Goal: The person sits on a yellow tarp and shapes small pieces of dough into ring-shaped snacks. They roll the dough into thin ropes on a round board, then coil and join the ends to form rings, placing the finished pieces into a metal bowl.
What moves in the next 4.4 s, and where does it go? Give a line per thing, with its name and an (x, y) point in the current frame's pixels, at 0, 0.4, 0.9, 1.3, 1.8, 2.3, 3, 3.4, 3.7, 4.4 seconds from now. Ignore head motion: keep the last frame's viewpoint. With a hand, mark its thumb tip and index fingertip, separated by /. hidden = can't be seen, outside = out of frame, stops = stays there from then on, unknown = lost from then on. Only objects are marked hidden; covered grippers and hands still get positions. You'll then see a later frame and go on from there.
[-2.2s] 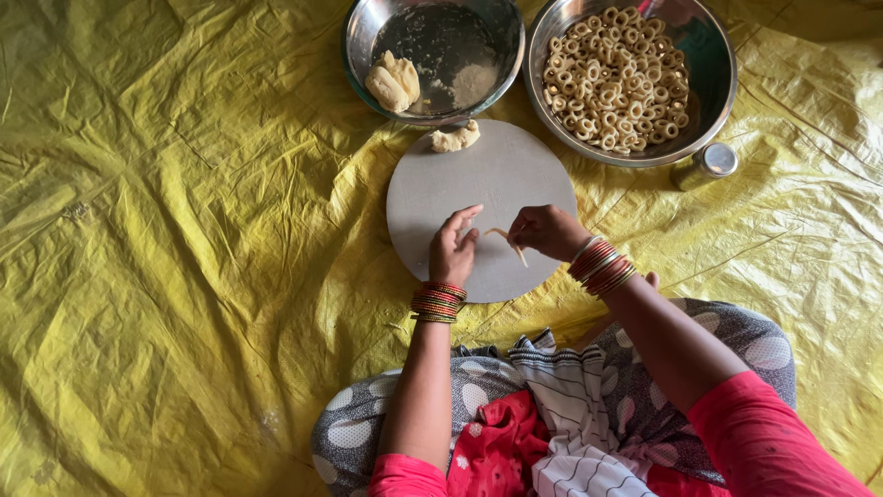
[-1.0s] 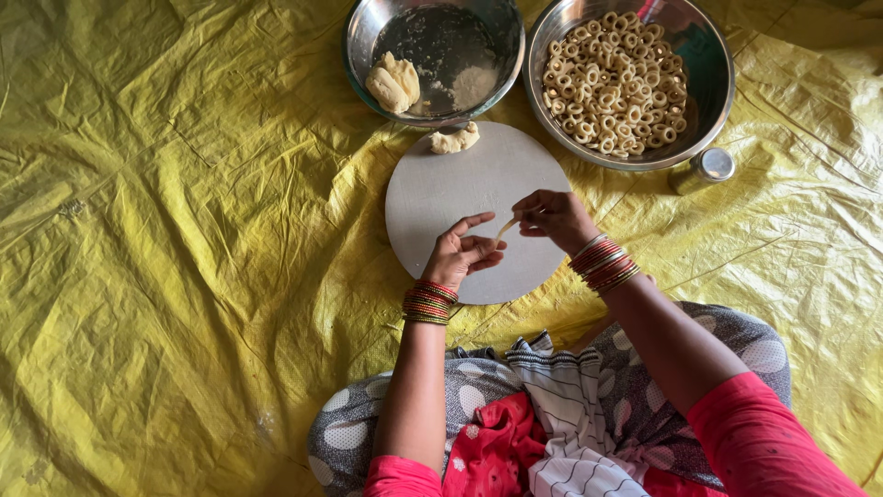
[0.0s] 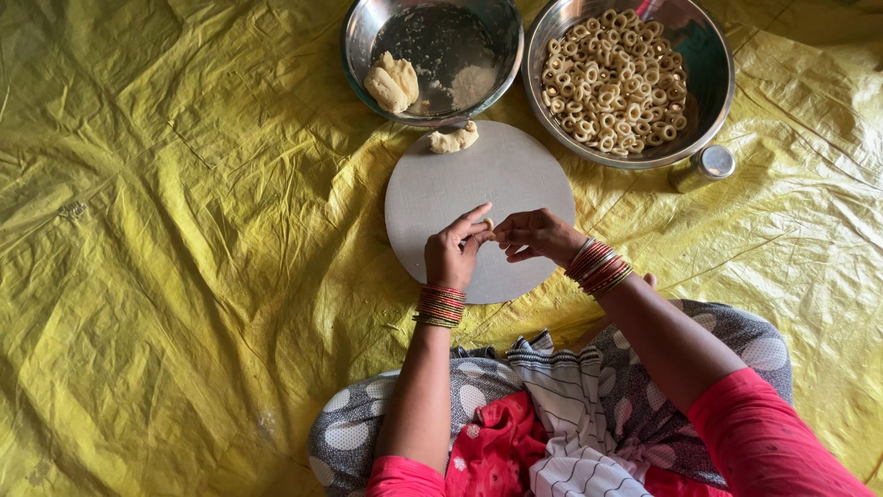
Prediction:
thin dough rope: (490, 229) (491, 234) (475, 224) (483, 229) (488, 229) (490, 230) (492, 230) (484, 241) (483, 247) (494, 248)
short dough piece: hidden hidden (514, 211) (521, 209) (502, 206) (505, 205) (505, 205) (505, 205) (508, 211) (498, 238)
left hand: (486, 232)/(487, 201) (484, 233)/(497, 202) (484, 231)/(463, 198) (491, 234)/(474, 203) (472, 223)/(473, 199) (479, 227)/(476, 202) (480, 225)/(475, 205) (485, 242)/(479, 218) (482, 250)/(479, 229) (479, 242)/(479, 228)
right hand: (503, 236)/(495, 237) (504, 235)/(500, 241) (516, 216)/(512, 210) (517, 222)/(516, 203) (513, 215)/(505, 198) (500, 227)/(493, 228) (501, 226)/(496, 223) (522, 213)/(522, 202) (524, 216)/(524, 215) (505, 235)/(504, 237)

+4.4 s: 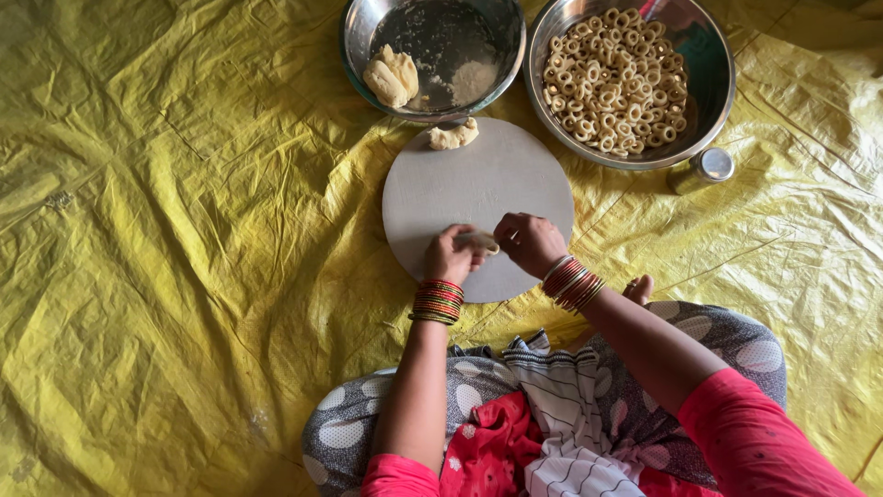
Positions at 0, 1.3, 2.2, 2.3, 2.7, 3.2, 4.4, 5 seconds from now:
left hand: (475, 242)/(476, 228) (460, 217)/(465, 216) (468, 220)/(468, 222) (463, 221)/(467, 224) (432, 214)/(459, 240) (462, 212)/(482, 223) (414, 218)/(442, 193) (500, 238)/(523, 215)
right hand: (501, 236)/(501, 238) (493, 258)/(464, 221) (537, 196)/(472, 198) (535, 199)/(469, 202) (527, 209)/(460, 215) (557, 186)/(489, 180) (527, 202)/(493, 191) (517, 198)/(520, 167)

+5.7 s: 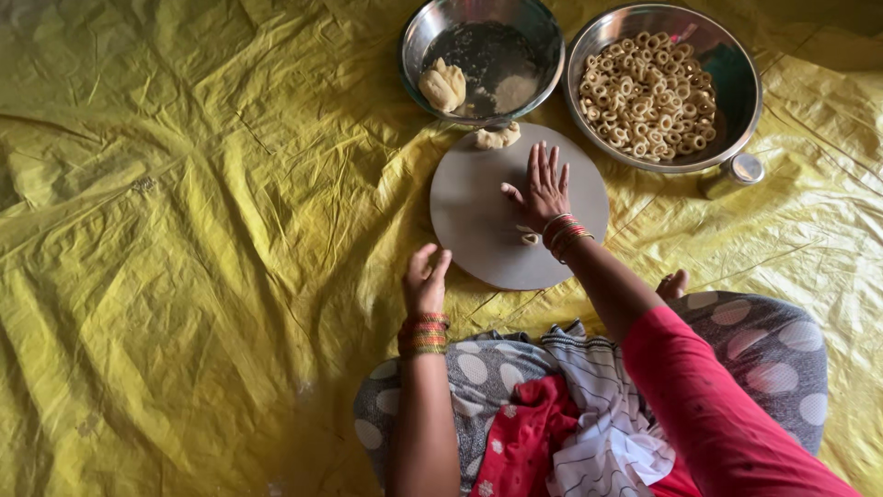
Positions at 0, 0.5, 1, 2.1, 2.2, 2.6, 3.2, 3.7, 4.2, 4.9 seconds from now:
thin dough rope: (530, 239) hidden hidden hidden hidden hidden hidden hidden (541, 208) (529, 249)
left hand: (448, 250)/(432, 243) (448, 237)/(442, 233) (454, 237)/(445, 232) (446, 231)/(446, 227) (446, 232)/(444, 228) (448, 234)/(444, 229) (444, 231)/(443, 227) (450, 231)/(447, 228) stops
right hand: (502, 188)/(536, 147) (502, 215)/(538, 173) (486, 258)/(509, 207) (488, 261)/(509, 209) (481, 267)/(505, 213) (477, 272)/(496, 217) (524, 205)/(566, 169) (529, 206)/(574, 168) (541, 180)/(587, 146) (501, 177)/(539, 134)

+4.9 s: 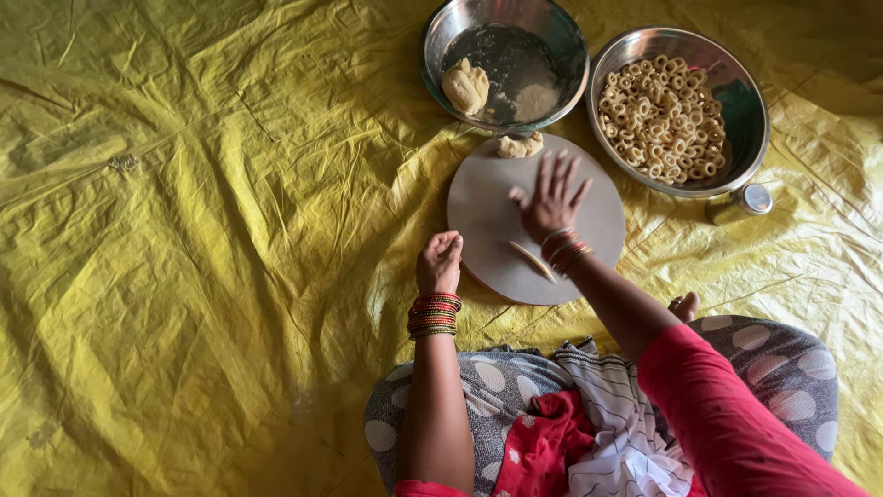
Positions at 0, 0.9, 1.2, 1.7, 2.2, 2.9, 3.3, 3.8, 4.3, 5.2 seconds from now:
thin dough rope: (533, 261) (539, 249) (542, 245) (533, 245) (530, 249) (535, 230) (538, 227) (542, 223) (545, 219) (536, 250)
right hand: (509, 187)/(550, 149) (505, 204)/(533, 157) (531, 193)/(563, 154) (524, 219)/(555, 172) (522, 223)/(551, 178) (522, 180)/(562, 144) (508, 203)/(546, 163) (483, 252)/(511, 201) (546, 159)/(586, 129) (506, 285)/(537, 236)

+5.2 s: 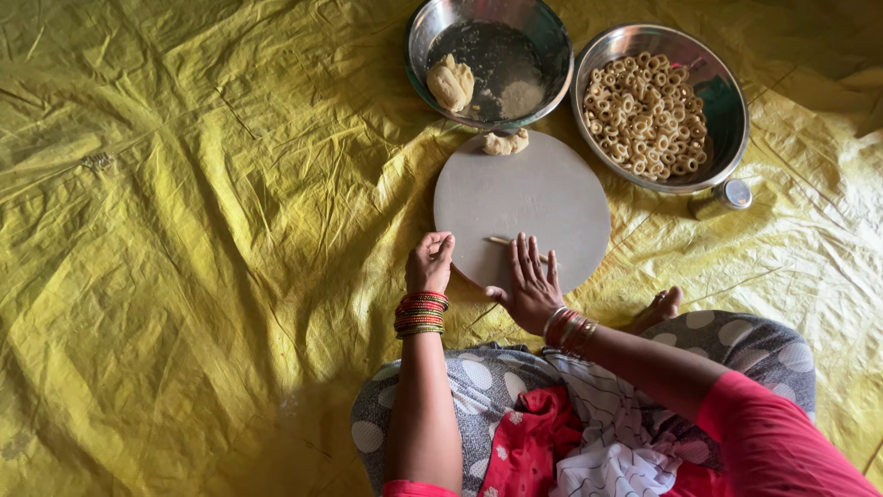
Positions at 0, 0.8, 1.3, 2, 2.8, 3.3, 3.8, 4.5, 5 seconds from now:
thin dough rope: (517, 248) (528, 232) (534, 221) (533, 218) (521, 212) (521, 212) (524, 253) (506, 249) (558, 269)
left hand: (451, 235)/(449, 235) (451, 238)/(449, 240) (450, 240)/(447, 242) (449, 239)/(445, 240) (445, 242)/(442, 242) (442, 242)/(440, 243) (436, 239)/(435, 239) (462, 258)/(454, 253) (543, 295)/(540, 272)
right hand: (488, 284)/(518, 234) (487, 241)/(526, 189) (535, 170)/(572, 131) (548, 162)/(583, 133) (530, 176)/(561, 141) (533, 177)/(568, 142) (533, 214)/(561, 178) (520, 254)/(521, 252) (586, 272)/(576, 266)

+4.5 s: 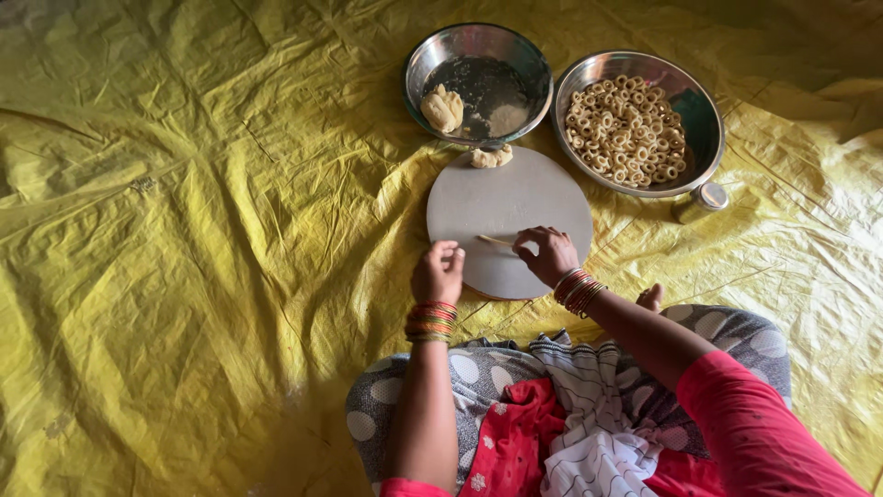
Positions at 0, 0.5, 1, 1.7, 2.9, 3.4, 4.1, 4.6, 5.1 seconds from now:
thin dough rope: (505, 244) (545, 255) (526, 245) (521, 253) (525, 260) (522, 263) (522, 262) (522, 259) (508, 251)
left hand: (461, 251)/(455, 247) (534, 279)/(532, 261) (514, 254)/(512, 234) (518, 249)/(525, 227) (520, 256)/(528, 231) (520, 256)/(515, 236) (519, 265)/(525, 244) (520, 259)/(520, 236) (505, 249)/(501, 230)
right hand: (518, 249)/(519, 247) (566, 252)/(559, 249) (543, 248)/(532, 244) (531, 267)/(518, 264) (530, 258)/(520, 267) (530, 261)/(523, 269) (531, 262)/(522, 270) (533, 259)/(524, 265) (540, 251)/(531, 257)

